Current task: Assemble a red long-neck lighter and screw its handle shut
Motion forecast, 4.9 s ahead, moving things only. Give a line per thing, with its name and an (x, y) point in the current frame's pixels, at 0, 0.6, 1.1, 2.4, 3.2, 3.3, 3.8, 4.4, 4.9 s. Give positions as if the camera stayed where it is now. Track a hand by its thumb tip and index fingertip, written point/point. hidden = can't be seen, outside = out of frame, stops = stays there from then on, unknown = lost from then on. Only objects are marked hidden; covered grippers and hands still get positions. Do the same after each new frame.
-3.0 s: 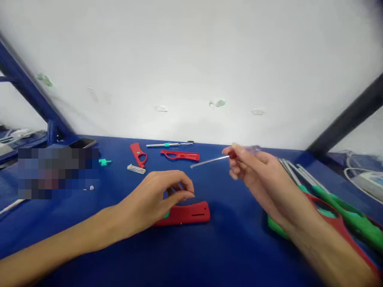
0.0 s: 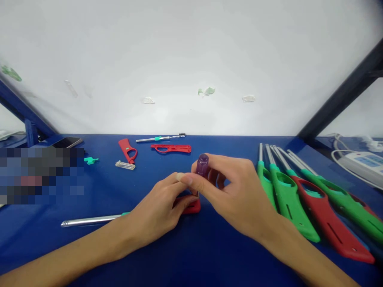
purple-handled screwdriver: (202, 171) (200, 172) (198, 179) (191, 181) (185, 179) (188, 174) (185, 178) (182, 186) (182, 185)
assembled red long-neck lighter: (186, 207) (187, 209) (188, 209) (180, 204) (179, 203) (179, 204) (178, 203) (179, 204) (181, 209)
left hand: (191, 194)/(200, 193) (191, 199)/(195, 208) (192, 197)/(197, 209) (190, 196)/(197, 206) (189, 195)/(196, 206) (189, 197)/(196, 208) (191, 196)/(195, 205) (189, 197)/(194, 207) (190, 194)/(194, 203)
right hand: (178, 173)/(203, 188) (178, 174)/(197, 187) (187, 178)/(178, 166) (189, 175)/(184, 168) (189, 173)/(171, 152) (187, 179)/(171, 153) (182, 184)/(176, 159) (195, 166)/(172, 163) (191, 175)/(172, 167)

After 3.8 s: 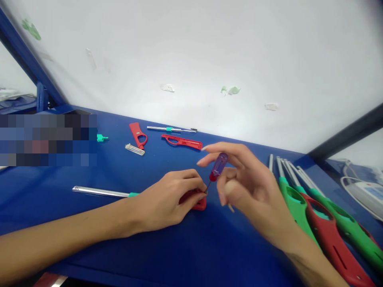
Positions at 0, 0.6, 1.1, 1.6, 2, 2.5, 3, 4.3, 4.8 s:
purple-handled screwdriver: (214, 175) (212, 182) (212, 181) (211, 184) (218, 180) (213, 187) (216, 180) (216, 182) hidden
left hand: (202, 193)/(204, 202) (200, 194)/(203, 205) (201, 191)/(203, 200) (205, 195)/(204, 203) (208, 201)/(203, 203) (203, 196)/(200, 206) (205, 198)/(202, 210) (204, 202)/(203, 211) (206, 200)/(199, 213)
right hand: (209, 180)/(206, 153) (228, 165)/(204, 156) (221, 173)/(204, 161) (214, 182)/(208, 170) (210, 179)/(215, 173) (209, 186)/(216, 174) (207, 184)/(211, 173) (217, 174)/(208, 163) unknown

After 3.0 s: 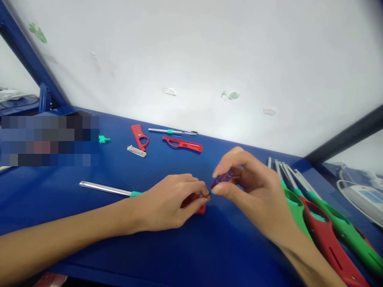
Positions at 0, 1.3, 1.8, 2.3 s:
right hand: (209, 185)/(213, 175) (219, 176)/(210, 165) unknown

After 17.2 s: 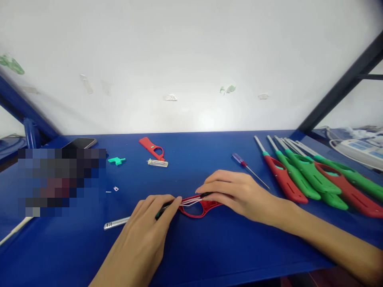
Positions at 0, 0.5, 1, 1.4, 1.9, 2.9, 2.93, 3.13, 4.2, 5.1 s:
long red handle half-shell: (203, 204) (204, 204) (205, 201) (205, 202) (206, 200) (205, 198) (205, 198) stops
right hand: (209, 197)/(197, 195) (212, 195)/(201, 199) (216, 192)/(202, 200) (209, 199)/(199, 199) (211, 193)/(200, 198) (212, 192)/(199, 196) (212, 192)/(199, 195) (213, 192)/(198, 196) (212, 195)/(198, 199) (207, 190)/(207, 194)

